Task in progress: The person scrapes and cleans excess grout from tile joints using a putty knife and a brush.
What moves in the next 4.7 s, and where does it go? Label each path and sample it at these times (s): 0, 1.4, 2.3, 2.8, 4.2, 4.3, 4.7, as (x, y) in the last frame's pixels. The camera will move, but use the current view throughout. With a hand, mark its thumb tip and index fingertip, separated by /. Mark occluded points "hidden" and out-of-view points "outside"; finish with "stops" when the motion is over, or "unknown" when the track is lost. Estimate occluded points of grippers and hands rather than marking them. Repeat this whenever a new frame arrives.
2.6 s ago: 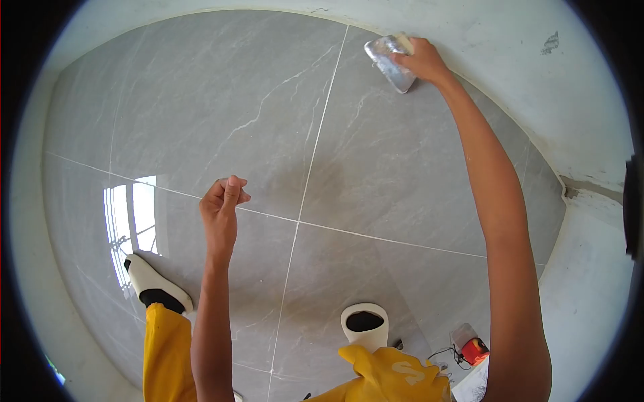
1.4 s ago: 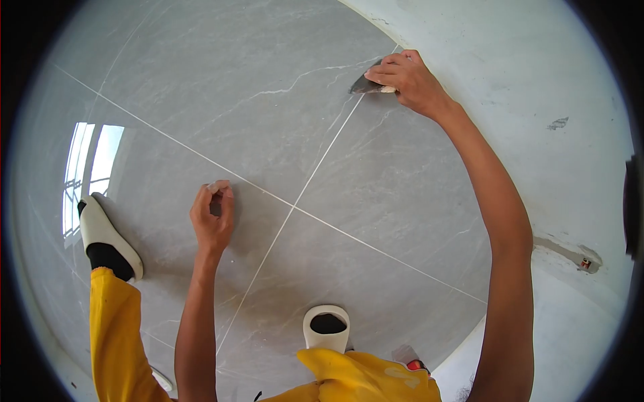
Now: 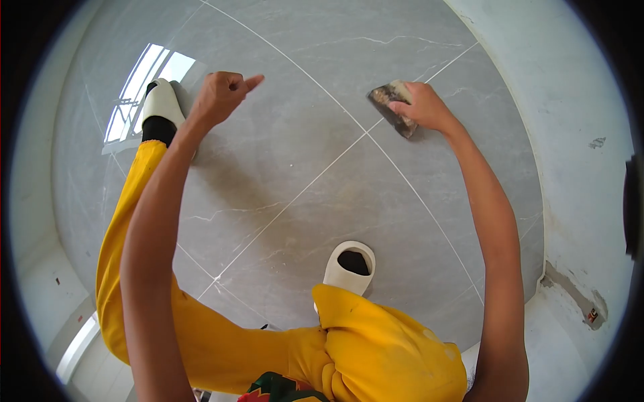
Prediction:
wide metal putty knife: (392, 107) (343, 122) (331, 125) (332, 120) (264, 241) (290, 223) (258, 208)
left hand: (249, 80)/(237, 94) (159, 295)/(156, 289) (247, 323)/(248, 317) (250, 329)/(253, 322) (253, 274)/(257, 265) (279, 285)/(281, 273) (248, 278)/(249, 271)
right hand: (396, 98)/(403, 89) (347, 117)/(355, 117) (342, 143)/(338, 123) (342, 141)/(338, 122) (269, 246)/(268, 234) (292, 218)/(296, 207) (256, 199)/(261, 187)

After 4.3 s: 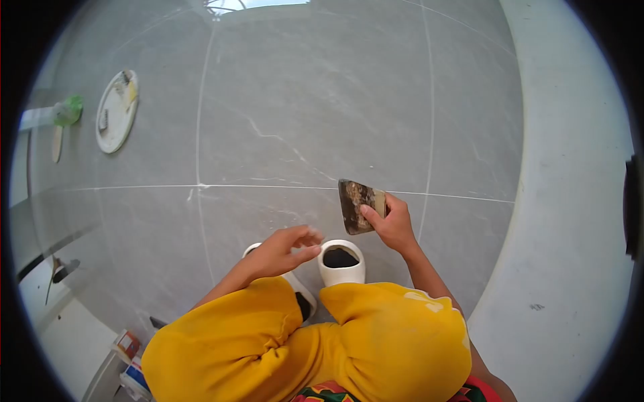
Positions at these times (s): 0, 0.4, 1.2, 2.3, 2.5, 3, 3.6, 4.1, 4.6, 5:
wide metal putty knife: (360, 206) (327, 170) (271, 203) (210, 219) (201, 206) (202, 199) (202, 200) (199, 200) (178, 199) (180, 207)
left hand: (318, 246)/(317, 236) (284, 218)/(285, 212) (188, 161)/(193, 167) (140, 224)/(128, 228) stops
right hand: (370, 205)/(374, 200) (339, 164)/(346, 160) (272, 205)/(279, 203) (221, 219)/(207, 207) (213, 216)/(199, 200) (213, 207)/(197, 193) (213, 207)/(197, 193) (209, 208)/(196, 192) (187, 206)/(176, 193) (189, 213)/(176, 202)

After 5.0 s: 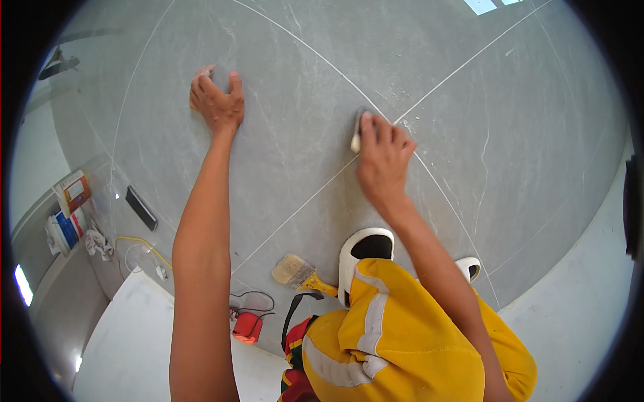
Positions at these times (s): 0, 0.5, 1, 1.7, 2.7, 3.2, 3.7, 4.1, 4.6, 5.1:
wide metal putty knife: (359, 131) (271, 207) (207, 257) (198, 243) (360, 145) (373, 137) (310, 121) (268, 175) (338, 168) (320, 184)
yellow-handled brush: (305, 276) (305, 276) (305, 267) (415, 111) (524, 146) (511, 176) (433, 94) (444, 247) (445, 246) (465, 80)
left hand: (235, 73)/(212, 67) (268, 203)/(269, 170) (188, 254)/(194, 226) (176, 245)/(181, 215) (368, 132)/(345, 125) (387, 128)/(365, 117) (310, 111)/(307, 97) (261, 166)/(263, 151) (338, 165)/(340, 146) (313, 179)/(313, 157)
right hand: (366, 150)/(364, 122) (295, 250)/(278, 216) (304, 277)/(283, 277) (414, 133)/(418, 118) (509, 146)/(515, 135) (497, 183)/(503, 170) (432, 116)/(442, 112) (447, 238)/(456, 228) (448, 244)/(448, 236) (459, 101)/(470, 87)

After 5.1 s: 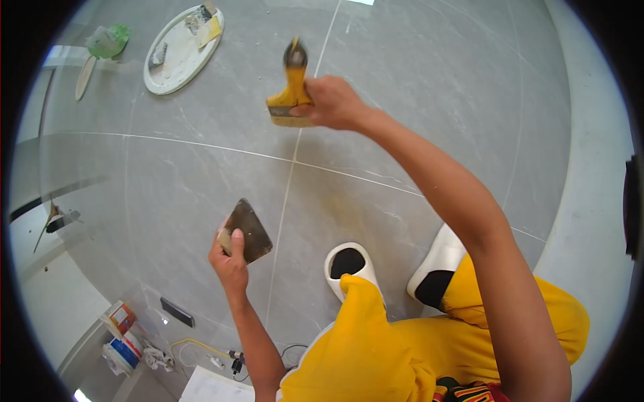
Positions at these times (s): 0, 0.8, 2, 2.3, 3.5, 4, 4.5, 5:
wide metal putty knife: (245, 232) (355, 197) (324, 188) (325, 192) (306, 153) (299, 170) (295, 178) (293, 180)
yellow-handled brush: (292, 96) (455, 95) stops
left hand: (236, 230)/(233, 218) (319, 212)/(317, 193) (203, 205)/(186, 201) stops
right hand: (303, 113)/(306, 94) (367, 212)/(354, 185) (329, 207)/(321, 185) (333, 201)/(326, 178) (319, 157)/(303, 145) (314, 179)/(301, 165) (303, 187)/(294, 167) (301, 190)/(293, 169)

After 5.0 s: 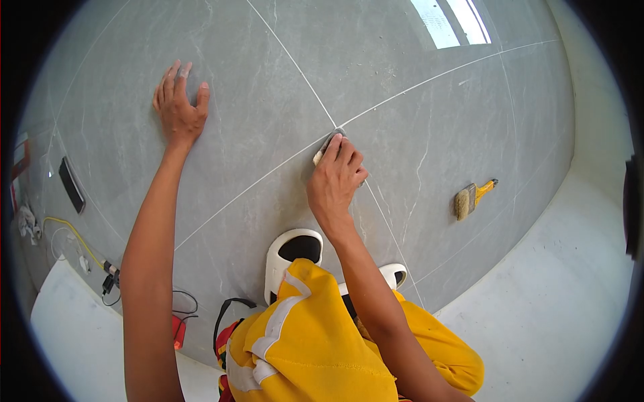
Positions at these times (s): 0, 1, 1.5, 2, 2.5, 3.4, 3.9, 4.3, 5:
wide metal putty knife: (327, 147) (350, 141) (374, 147) (371, 143) (335, 150) (345, 109) (356, 109) (374, 159) (367, 151)
right hand: (327, 161)/(338, 138) (361, 153)/(353, 137) (371, 130)/(378, 129) (369, 130)/(374, 125) (331, 171)/(338, 147) (353, 111)/(346, 99) (364, 111)/(362, 103) (378, 144)/(380, 151) (370, 134)/(373, 139)

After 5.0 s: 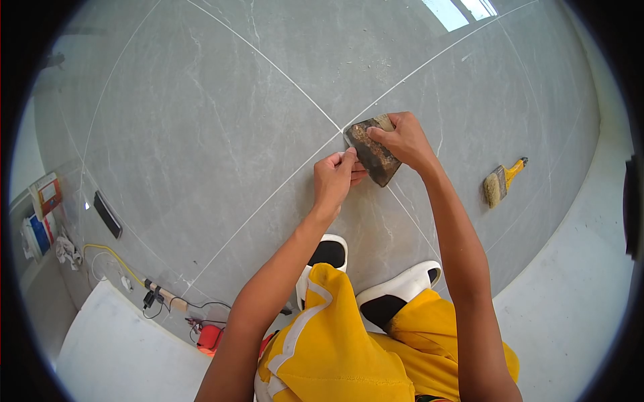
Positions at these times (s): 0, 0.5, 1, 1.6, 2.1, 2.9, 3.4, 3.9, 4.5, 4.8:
wide metal putty knife: (374, 148) (372, 153) (213, 148) (199, 142) (207, 139) (419, 158) (356, 94) (340, 109) (370, 131) (371, 128)
yellow-handled brush: (503, 180) (503, 180) (498, 186) (386, 62) (438, 76) (488, 174) stops
left hand: (354, 148)/(362, 160) (362, 159)/(363, 155) (233, 153)/(194, 129) (216, 143)/(180, 125) (223, 140)/(211, 122) (399, 178)/(404, 159) (184, 202)/(190, 202) (186, 335)/(185, 326) (192, 337)/(189, 329) (191, 335)/(188, 326)
right hand: (373, 130)/(379, 135) (369, 153)/(370, 142) (496, 178)/(505, 183) (376, 90)/(386, 83) (427, 89)/(436, 81) (419, 173)/(417, 165) (365, 96)/(358, 83) (344, 109)/(335, 98) (382, 137)/(362, 133) (384, 146)/(361, 137)

